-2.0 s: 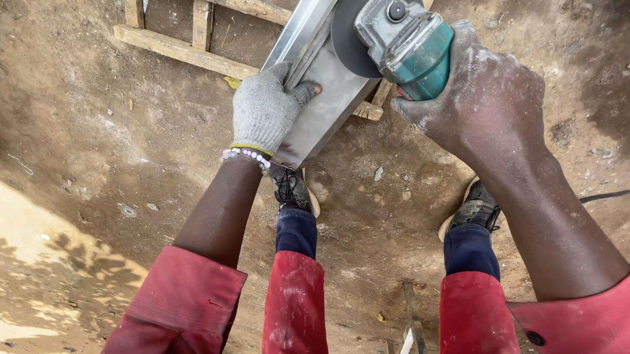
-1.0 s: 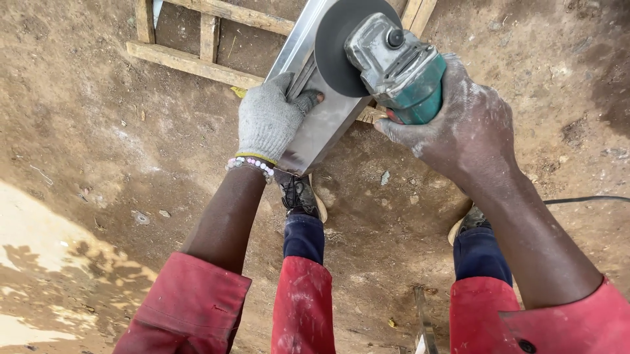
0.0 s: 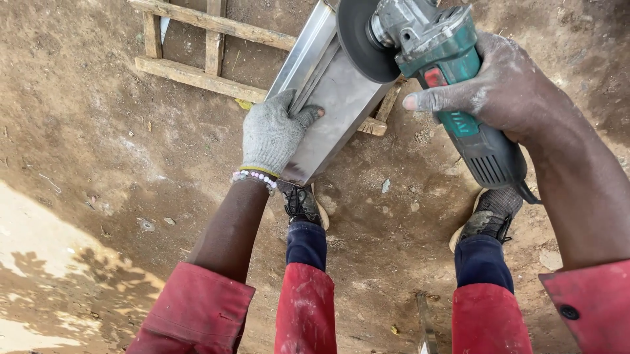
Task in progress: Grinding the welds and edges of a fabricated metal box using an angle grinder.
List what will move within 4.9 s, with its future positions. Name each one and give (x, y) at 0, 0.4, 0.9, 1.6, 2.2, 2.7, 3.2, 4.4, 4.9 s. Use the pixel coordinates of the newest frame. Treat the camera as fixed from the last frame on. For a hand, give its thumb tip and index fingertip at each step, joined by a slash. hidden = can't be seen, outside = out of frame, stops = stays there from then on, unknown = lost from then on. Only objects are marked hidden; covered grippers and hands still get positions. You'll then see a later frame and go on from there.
teal angle grinder: (448, 73) (444, 61) (397, 88) (466, 178) (551, 216) (510, 232) (522, 211) (400, 102) (413, 106)
welded sheet metal box: (325, 96) (326, 94) (316, 106) (334, 92) (324, 124) (307, 141) (286, 127) (279, 95) (281, 97)
left hand: (323, 108)/(292, 91) (324, 108)/(294, 92) (310, 115)/(301, 97) (308, 93)/(302, 100) (266, 74)/(271, 106) (245, 97)/(246, 136) (233, 67)/(229, 110) (250, 38)/(249, 68) (249, 49)/(250, 49)
right hand: (411, 104)/(419, 63) (407, 96)/(415, 56) (377, 131)/(440, 67) (431, 196)/(451, 164) (510, 227)/(530, 208) (472, 246)/(490, 226) (482, 221)/(505, 200) (392, 132)/(428, 105) (407, 137)/(439, 108)

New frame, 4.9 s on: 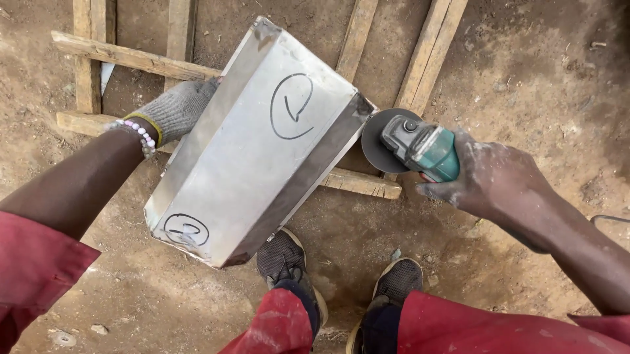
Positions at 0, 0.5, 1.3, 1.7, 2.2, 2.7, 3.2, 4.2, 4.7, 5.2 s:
teal angle grinder: (425, 149) (424, 140) (413, 111) (416, 113) (421, 119) (423, 154) (411, 158) (413, 157) (416, 146) (428, 144)
left hand: (214, 93)/(216, 93) (213, 92)/(208, 108) (212, 83)/(206, 110) (214, 84)/(205, 107) (213, 80)/(204, 106) (211, 86)/(203, 110) (215, 89)/(207, 111) (207, 101)/(198, 105) (208, 113)/(200, 117) (221, 135)/(214, 139)
right hand: (425, 187)/(457, 151) (419, 174)/(454, 155) (407, 138)/(439, 108) (408, 146)/(441, 119) (412, 150)/(450, 119) (411, 186)/(455, 146) (401, 190)/(440, 151) (404, 191)/(440, 142) (405, 182)/(442, 145) (412, 180)/(452, 142)

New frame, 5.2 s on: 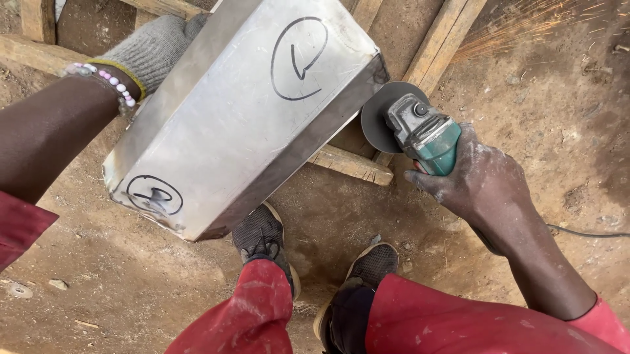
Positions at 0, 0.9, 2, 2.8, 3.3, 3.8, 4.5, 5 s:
teal angle grinder: (429, 138) (415, 144) (468, 164) (442, 143) (435, 147) (466, 158) (505, 156) (487, 178)
welded sheet metal box: (243, 106) (247, 101) (274, 60) (300, 66) (302, 60) (298, 57) (294, 61) (228, 28)
left hand: (205, 94)/(197, 97) (189, 50)/(181, 55) (232, 61)/(228, 69) (209, 39)/(215, 36) (247, 77)/(229, 71) (211, 22)/(227, 27) (193, 47)/(231, 66) (217, 114)/(237, 120)
right hand: (408, 173)/(454, 138) (400, 183)/(440, 149) (438, 187)/(494, 176) (428, 176)/(471, 160) (418, 177)/(461, 160) (436, 189)/(487, 173) (459, 171)/(524, 157) (450, 192)/(486, 170)

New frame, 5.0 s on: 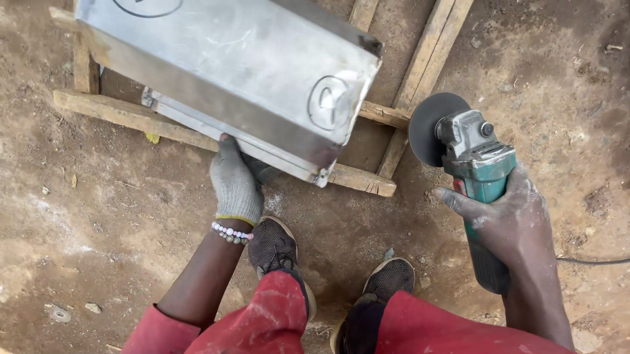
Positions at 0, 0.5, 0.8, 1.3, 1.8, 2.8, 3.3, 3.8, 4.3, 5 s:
teal angle grinder: (480, 177) (463, 203) (414, 201) (404, 188) (408, 185) (387, 184) (382, 197) (384, 184) (386, 183) (399, 190)
welded sheet metal box: (231, 64) (264, 60) (264, 63) (265, 64) (263, 65) (263, 62) (256, 62) (262, 62) (265, 62) (261, 57)
left hand: (226, 137)/(243, 141) (286, 128)/(270, 145) (287, 126)/(269, 146) (286, 127)/(271, 146) (286, 127)/(266, 149) stops
right hand: (444, 193)/(481, 170) (426, 219)/(453, 201) (388, 227)/(422, 200) (377, 215)/(428, 182) (378, 215)/(421, 189) (370, 215)/(418, 179) (369, 226)/(410, 184) (367, 215)/(409, 184) (366, 215)/(414, 189) (375, 222)/(424, 192)

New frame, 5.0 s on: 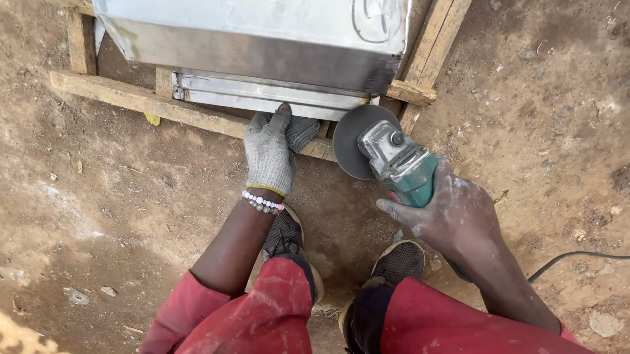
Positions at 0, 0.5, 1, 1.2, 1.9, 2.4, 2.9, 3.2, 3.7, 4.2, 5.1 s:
teal angle grinder: (406, 171) (391, 164) (402, 181) (457, 192) (440, 193) (400, 163) (387, 166) (396, 163) (384, 167) (386, 170) (389, 169)
welded sheet metal box: (258, 31) (250, 30) (249, 24) (269, 32) (260, 26) (263, 29) (249, 26) (247, 24) (242, 26) (240, 27) (248, 24)
left hand: (286, 106)/(265, 131) (286, 107)/(269, 126) (285, 105)/(267, 127) (292, 104)/(271, 116) (261, 103)/(257, 100) (264, 104)/(250, 110) (264, 105)/(247, 112) (264, 106)/(249, 110) (263, 108)/(248, 110) (263, 108)/(247, 104) (265, 109)/(248, 115)
right hand: (380, 205)/(432, 173) (372, 198)/(417, 163) (380, 213)/(419, 182) (417, 220)/(454, 190) (411, 226)/(451, 197) (378, 199)/(423, 165) (368, 200)/(417, 154) (375, 200)/(415, 169) (369, 201)/(422, 153) stops

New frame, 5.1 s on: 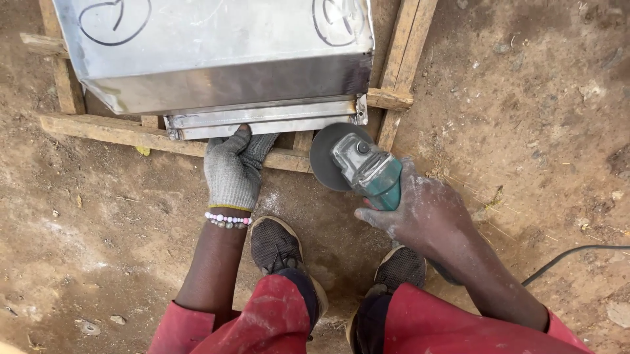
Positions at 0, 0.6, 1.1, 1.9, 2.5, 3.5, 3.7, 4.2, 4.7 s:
teal angle grinder: (374, 176) (454, 193) (458, 189) (423, 188) (422, 105) (430, 100) (404, 109) stops
welded sheet metal box: (222, 51) (237, 36) (258, 32) (208, 44) (265, 43) (273, 53) (270, 52) (264, 54) (263, 56)
left hand: (247, 129)/(231, 136) (160, 144)/(171, 140) (147, 100)/(150, 99) (211, 135)/(205, 131) (289, 133)/(280, 127) (277, 131)/(271, 129) (280, 126)/(272, 125) (277, 126)/(271, 119) (278, 125)/(273, 115)
right hand: (357, 213)/(407, 160) (416, 218)/(443, 189) (427, 215)/(448, 192) (394, 216)/(410, 173) (405, 142)/(450, 113) (408, 135)/(460, 108) (391, 143)/(439, 118) (381, 140)/(431, 127) (387, 142)/(435, 118)

